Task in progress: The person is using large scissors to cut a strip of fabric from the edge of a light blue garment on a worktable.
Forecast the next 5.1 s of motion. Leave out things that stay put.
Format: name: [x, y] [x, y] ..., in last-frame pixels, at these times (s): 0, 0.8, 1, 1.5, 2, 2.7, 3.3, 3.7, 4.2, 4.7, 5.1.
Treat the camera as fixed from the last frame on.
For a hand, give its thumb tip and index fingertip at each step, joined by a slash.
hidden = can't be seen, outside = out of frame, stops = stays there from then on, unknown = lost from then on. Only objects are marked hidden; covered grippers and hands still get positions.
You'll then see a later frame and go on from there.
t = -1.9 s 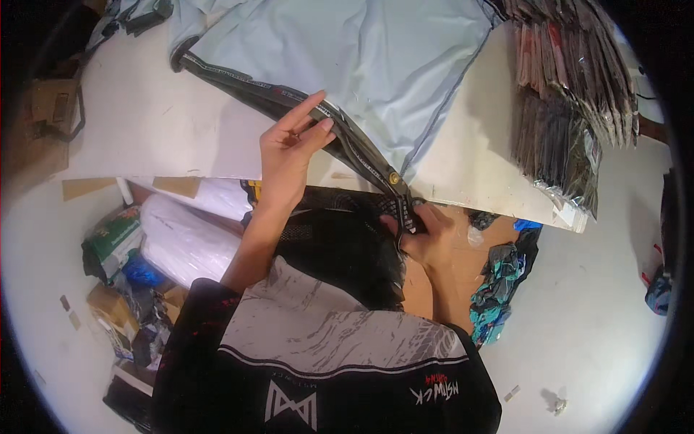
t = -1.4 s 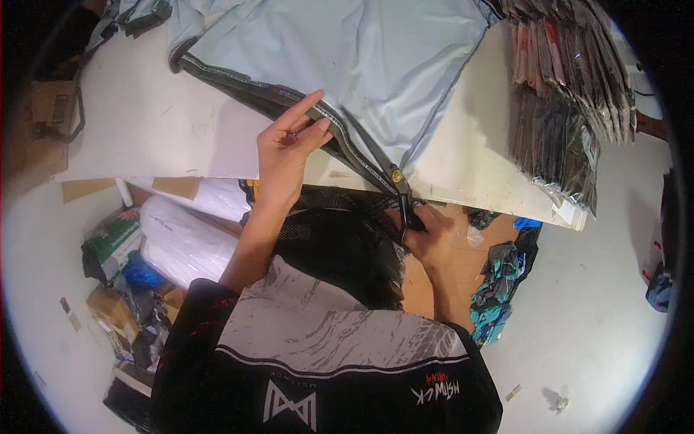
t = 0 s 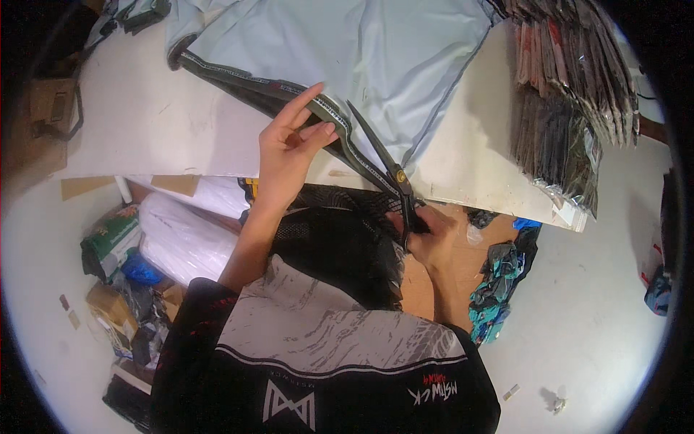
left hand: [330, 127]/[320, 87] [322, 122]/[310, 86] [324, 123]/[312, 86] [329, 127]/[319, 86] [329, 126]/[316, 83] [331, 130]/[318, 86] [332, 131]/[319, 86] [332, 131]/[320, 86] [333, 130]/[320, 85] [329, 127]/[314, 82] [320, 120]/[306, 81]
right hand: [392, 218]/[412, 218] [384, 222]/[407, 217] [382, 221]/[408, 215] stops

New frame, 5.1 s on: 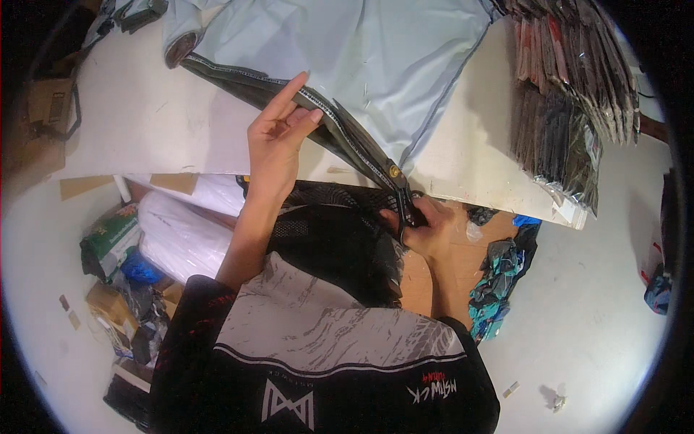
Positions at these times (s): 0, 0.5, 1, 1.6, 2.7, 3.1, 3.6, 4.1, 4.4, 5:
large black-handled scissors: [394, 171] [395, 169] [414, 163] [389, 93] [405, 149] [388, 170] stops
light blue garment with dark hem: [347, 59] [346, 60] [347, 59] [345, 42] [346, 42] [350, 47] [352, 51] stops
left hand: [319, 116]/[305, 77] [320, 117]/[307, 79] [324, 118]/[309, 77] [337, 125]/[302, 68] [322, 120]/[300, 78] [325, 123]/[301, 69] stops
right hand: [386, 212]/[407, 207] [391, 204]/[409, 204] [395, 204]/[414, 210] [349, 152]/[366, 141] [377, 200]/[397, 194] [375, 229]/[398, 217] [371, 228]/[398, 219] [371, 221]/[399, 215] stops

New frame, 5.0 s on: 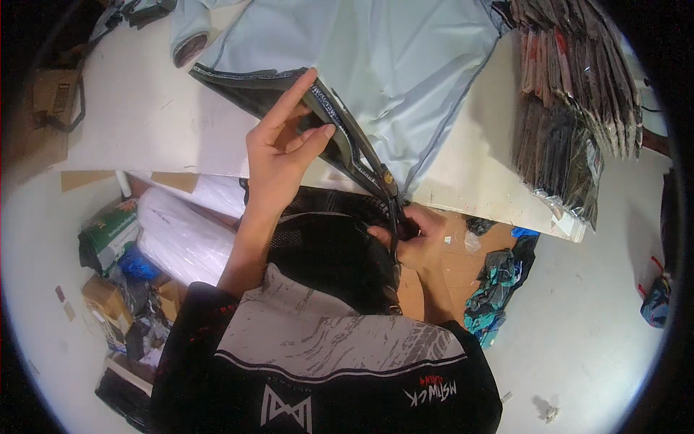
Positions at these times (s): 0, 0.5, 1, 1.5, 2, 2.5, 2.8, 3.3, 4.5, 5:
large black-handled scissors: [387, 177] [387, 180] [388, 179] [389, 176] [401, 178] [403, 120] [379, 99] [434, 109] [448, 131] [409, 182]
light blue garment with dark hem: [360, 61] [360, 62] [365, 60] [366, 60] [368, 61] [359, 55] [359, 53] [363, 49] [371, 60] [370, 76]
left hand: [330, 132]/[314, 75] [330, 132]/[313, 74] [329, 130]/[311, 73] [330, 134]/[317, 78] [331, 134]/[316, 76] [342, 137]/[301, 64] [306, 121]/[274, 82] [233, 94]/[230, 78] [336, 144]/[331, 132] [313, 161]/[312, 153]
right hand: [372, 228]/[396, 221] [374, 223]/[398, 221] [377, 221]/[397, 218] [377, 220]/[401, 221] [378, 220]/[399, 223] [359, 182]/[378, 177] [352, 153]/[368, 140] [412, 153]/[420, 145] [419, 173]/[424, 170] [403, 233]/[417, 230]

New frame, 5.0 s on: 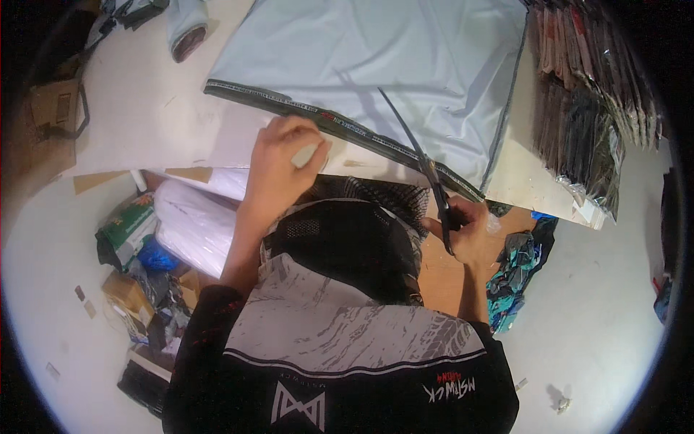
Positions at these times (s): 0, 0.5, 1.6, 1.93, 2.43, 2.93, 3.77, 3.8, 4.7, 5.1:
large black-handled scissors: [428, 166] [424, 169] [426, 164] [424, 163] [420, 160] [417, 164] [417, 162] [418, 162] [415, 156] [413, 155]
light blue garment with dark hem: [382, 56] [381, 72] [385, 83] [385, 84] [384, 83] [382, 81] [386, 91] stops
left hand: [327, 147]/[325, 139] [349, 125]/[344, 117] [343, 119]/[340, 113] [342, 119]/[339, 112] [341, 119]/[340, 111] [311, 144]/[310, 111] [325, 158]/[331, 131] stops
right hand: [423, 219]/[437, 215] [435, 223]/[455, 218] [443, 202]/[459, 194] [440, 204]/[458, 195] [440, 200]/[454, 189] [436, 203]/[453, 196] [448, 211]/[448, 193] [448, 210]/[448, 193] [448, 204]/[447, 188] [446, 203]/[445, 186]

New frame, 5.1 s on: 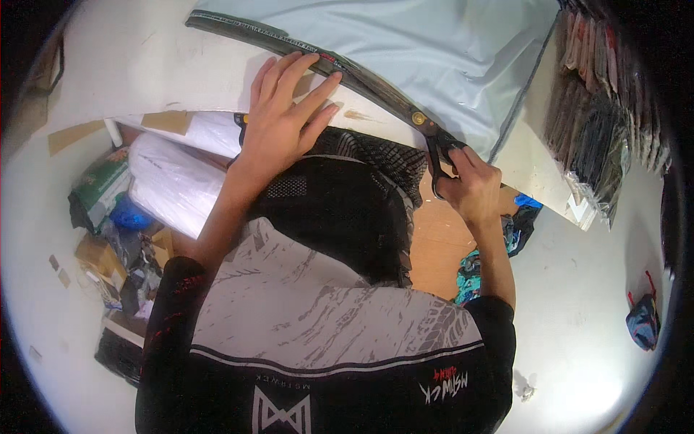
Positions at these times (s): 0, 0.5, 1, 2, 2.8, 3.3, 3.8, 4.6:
right hand: [448, 175]/[450, 156] [449, 176]/[451, 160] [445, 173]/[447, 156] [425, 171]/[446, 168] [433, 167]/[448, 160] [446, 171]/[447, 156] [445, 174]/[446, 155] [435, 165]/[445, 157]

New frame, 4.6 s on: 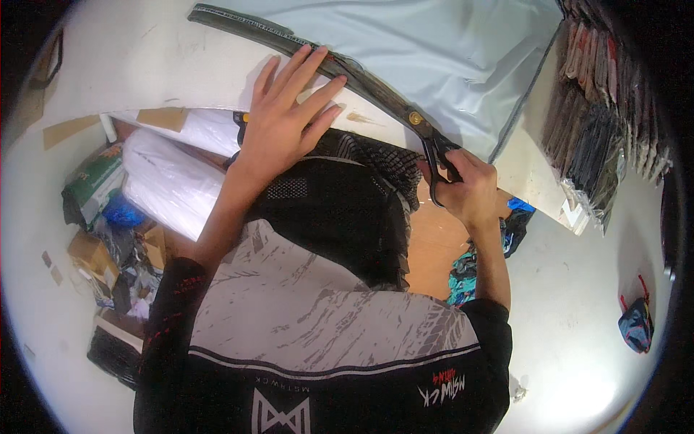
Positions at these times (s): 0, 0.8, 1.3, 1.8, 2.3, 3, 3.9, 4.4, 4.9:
large black-handled scissors: [414, 118] [415, 114] [413, 108] [398, 109] [390, 98] [380, 88] stops
light blue garment with dark hem: [415, 38] [413, 37] [412, 30] [388, 3] [391, 3] [392, 14] [389, 6] stops
left hand: [332, 108]/[343, 81] [332, 108]/[340, 81] [332, 108]/[342, 81] [274, 45]/[280, 24] [286, 42]/[285, 36] [287, 38]/[288, 28] [286, 81]/[289, 52] stops
right hand: [435, 169]/[445, 162] [435, 169]/[445, 161] [426, 158]/[444, 157] [407, 168]/[435, 159] [403, 154]/[427, 142] [400, 139]/[420, 132] [394, 147]/[419, 140] stops

